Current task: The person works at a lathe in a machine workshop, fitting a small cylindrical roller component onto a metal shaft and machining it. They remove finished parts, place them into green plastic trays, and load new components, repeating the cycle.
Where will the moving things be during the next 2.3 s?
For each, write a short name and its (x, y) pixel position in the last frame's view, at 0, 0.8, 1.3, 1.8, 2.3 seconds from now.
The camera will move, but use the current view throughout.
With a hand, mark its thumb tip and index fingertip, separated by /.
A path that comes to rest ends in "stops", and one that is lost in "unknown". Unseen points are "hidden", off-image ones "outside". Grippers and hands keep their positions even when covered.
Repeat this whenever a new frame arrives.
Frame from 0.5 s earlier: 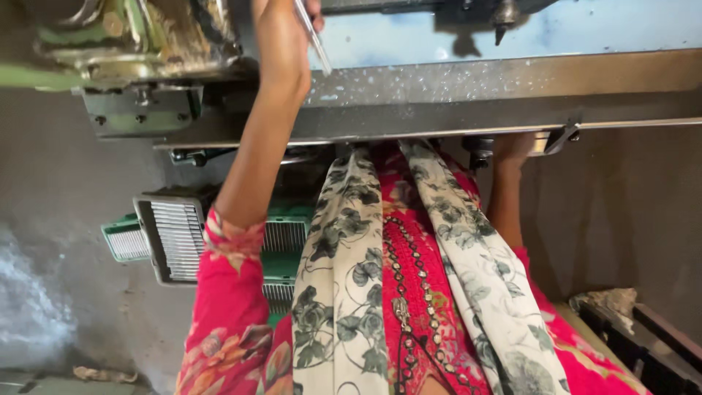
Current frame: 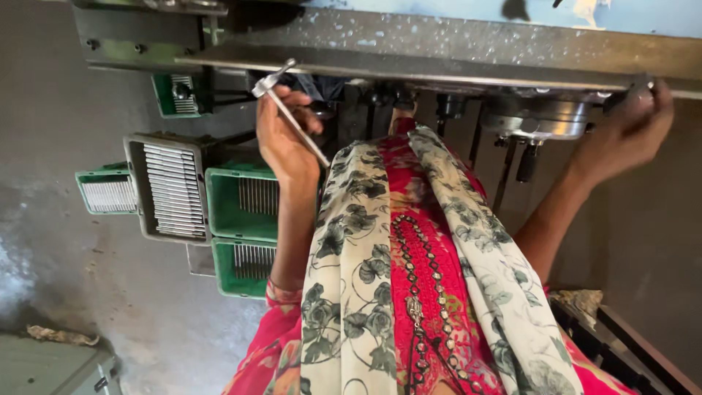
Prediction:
metal shaft with clamp collar: (292, 121) (358, 128) (385, 152) (360, 185) (344, 197)
flat dark metal snap gauge: (635, 101) (381, 156) (427, 155) (407, 191) (385, 194)
left hand: (262, 98)/(284, 89) (331, 98)/(368, 87) (392, 165)/(392, 127) (334, 151)/(361, 150) (318, 178)/(350, 181)
right hand: (653, 108)/(634, 105) (387, 159)/(381, 155) (419, 179)/(417, 166) (418, 196)/(413, 194) (398, 194)/(389, 199)

